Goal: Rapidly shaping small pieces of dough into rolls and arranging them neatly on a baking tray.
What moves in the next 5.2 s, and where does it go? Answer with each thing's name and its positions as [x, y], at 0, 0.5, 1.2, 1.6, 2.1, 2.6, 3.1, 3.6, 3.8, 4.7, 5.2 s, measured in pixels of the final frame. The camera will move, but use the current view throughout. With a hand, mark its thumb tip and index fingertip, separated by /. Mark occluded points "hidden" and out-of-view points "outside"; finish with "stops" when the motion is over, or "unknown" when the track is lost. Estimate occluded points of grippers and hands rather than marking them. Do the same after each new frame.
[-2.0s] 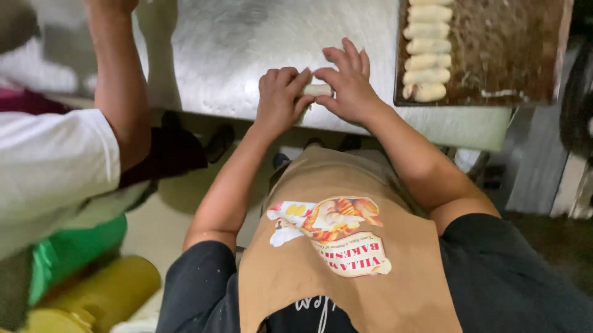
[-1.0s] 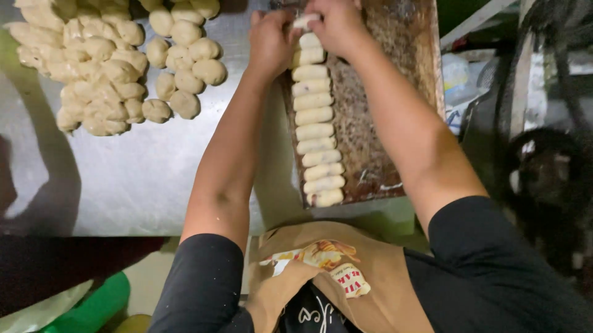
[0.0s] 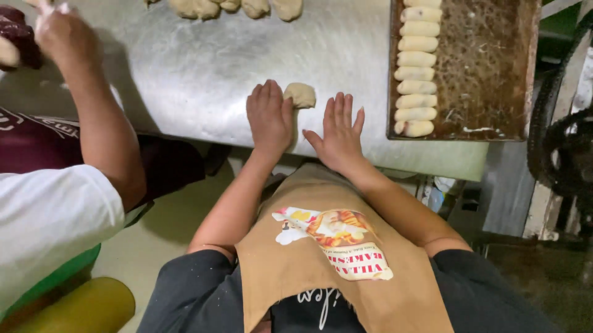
filled dough piece: [299, 95] [295, 101] [308, 102] [299, 99] [298, 100] [298, 99] [298, 107] [308, 120] [380, 34] outside outside
left hand: [292, 95]/[282, 79] [298, 109]/[292, 80] [306, 139]/[293, 124] [300, 108]/[298, 77] [296, 88]/[286, 86] [299, 96]/[286, 87] [296, 109]/[289, 96] [300, 123]/[301, 114] [377, 34]/[376, 18] [375, 12]/outside [311, 120]/[295, 96]
right hand: [308, 125]/[331, 95] [294, 106]/[296, 77] [322, 129]/[324, 105] [288, 111]/[297, 74] [291, 93]/[298, 82] [295, 102]/[298, 84] [299, 119]/[301, 101] [308, 129]/[309, 112] [380, 37]/[385, 12] outside outside

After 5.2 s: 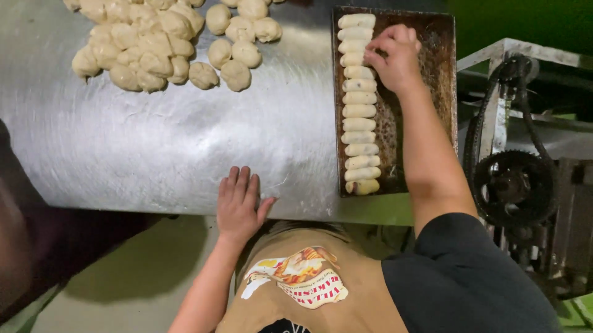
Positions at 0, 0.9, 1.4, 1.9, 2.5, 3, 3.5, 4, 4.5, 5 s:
filled dough piece: [235, 75] [235, 75] [235, 75] [235, 75] [235, 75] [239, 80] [255, 165] [254, 173] [253, 178] [252, 160]
left hand: [274, 198]/[256, 177] [287, 194]/[277, 184] [288, 196]/[276, 183] [286, 219]/[273, 201] [278, 225]/[275, 219] [250, 91]/[240, 69] [268, 180]/[262, 164] [261, 193]/[247, 168] [267, 226]/[258, 208] [248, 164]/[234, 149]
right hand: [363, 57]/[367, 48] [378, 119]/[378, 106] [380, 151]/[382, 140] [372, 178]/[377, 167] [369, 194]/[370, 187] [340, 166]/[337, 155] [288, 194]/[291, 160] [251, 199]/[251, 169] [267, 221]/[261, 207] [250, 164]/[254, 147]

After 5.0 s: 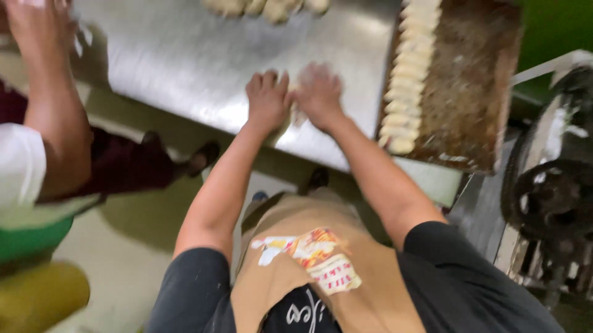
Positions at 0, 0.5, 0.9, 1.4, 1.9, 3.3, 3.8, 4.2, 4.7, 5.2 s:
filled dough piece: [296, 97] [295, 108] [290, 105] [288, 114] [308, 117] outside stops
filled dough piece: outside outside hidden hidden hidden outside [255, 80] [244, 85] [247, 76] [256, 84]
left hand: [293, 93]/[284, 79] [293, 107]/[288, 96] [289, 103]/[281, 97] [282, 119]/[279, 108] [304, 118]/[308, 105] outside [248, 80]/[245, 71] [240, 99]/[242, 69] [247, 99]/[246, 94] [263, 141]/[258, 119]
right hand: [295, 93]/[302, 77] [294, 112]/[300, 100] [284, 111]/[293, 100] [284, 123]/[291, 111] [307, 118]/[313, 109] outside [265, 101]/[287, 78] [240, 99]/[252, 69] [257, 105]/[251, 87] [264, 128]/[257, 109]

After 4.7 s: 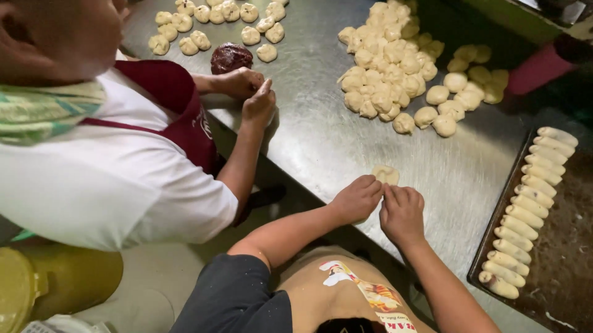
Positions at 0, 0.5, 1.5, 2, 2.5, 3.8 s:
filled dough piece: [385, 178] [390, 187] [383, 201] [390, 193] [386, 206] [542, 303]
left hand: [382, 200]/[381, 193] [383, 240]/[386, 219] [387, 186]/[380, 182] [392, 196]/[382, 181] [385, 208]/[381, 197] [540, 301]/[545, 298]
right hand: [384, 203]/[384, 187] [386, 227]/[386, 209] [387, 188]/[387, 188] [389, 195]/[401, 185] [382, 215]/[391, 202] [545, 313]/[554, 298]

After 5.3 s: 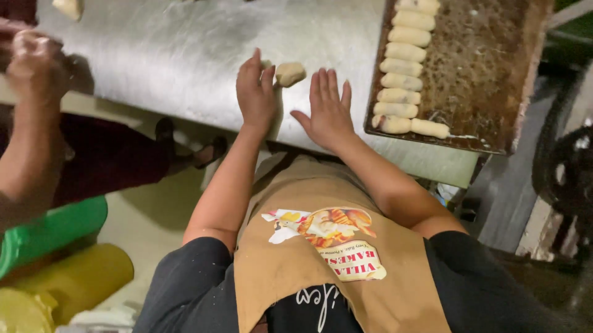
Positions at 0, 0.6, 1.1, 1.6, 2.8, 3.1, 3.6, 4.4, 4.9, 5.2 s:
filled dough piece: [290, 74] [281, 77] [275, 84] [284, 76] [280, 87] [282, 103] [438, 105] [424, 115] [416, 114] [416, 114]
filled dough piece: hidden hidden hidden hidden hidden hidden hidden [283, 8] [274, 76] [273, 78]
left hand: [271, 72]/[258, 52] [283, 99]/[279, 71] [279, 141]/[276, 118] [282, 95]/[272, 65] [273, 100]/[264, 83] [276, 111]/[274, 88] [422, 112]/[427, 94] [299, 26]/outside [274, 76]/[274, 77] [272, 93]/[270, 74]
right hand: [293, 111]/[316, 75] [284, 98]/[282, 72] [284, 134]/[280, 116] [276, 97]/[294, 61] [273, 98]/[283, 83] [274, 116]/[280, 88] [431, 110]/[433, 96] [422, 116]/[428, 90] [276, 108]/[279, 72] [274, 109]/[272, 81]

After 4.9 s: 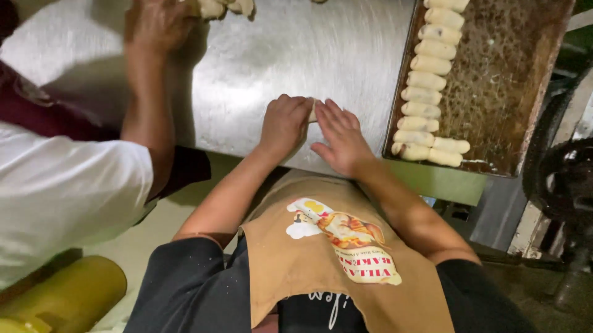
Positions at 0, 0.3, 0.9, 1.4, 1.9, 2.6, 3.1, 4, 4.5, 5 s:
filled dough piece: [310, 110] [311, 114] [313, 128] [303, 127] [313, 138] [309, 140] [312, 154] [477, 142] [452, 134] [452, 134]
filled dough piece: hidden hidden hidden hidden outside outside outside outside outside [304, 98]
left hand: [308, 109]/[308, 110] [309, 128]/[307, 109] [319, 179]/[315, 161] [307, 139]/[301, 111] [309, 116]/[300, 114] [305, 137]/[298, 126] [310, 159]/[304, 148] [447, 141]/[452, 120] [305, 1]/outside [301, 106]/[306, 89]
right hand: [314, 143]/[318, 109] [311, 144]/[310, 117] [325, 181]/[320, 161] [314, 138]/[319, 107] [306, 128]/[312, 122] [307, 137]/[310, 123] [308, 155]/[309, 136] [454, 141]/[456, 126] [330, 144]/[324, 99] [321, 119]/[338, 89]

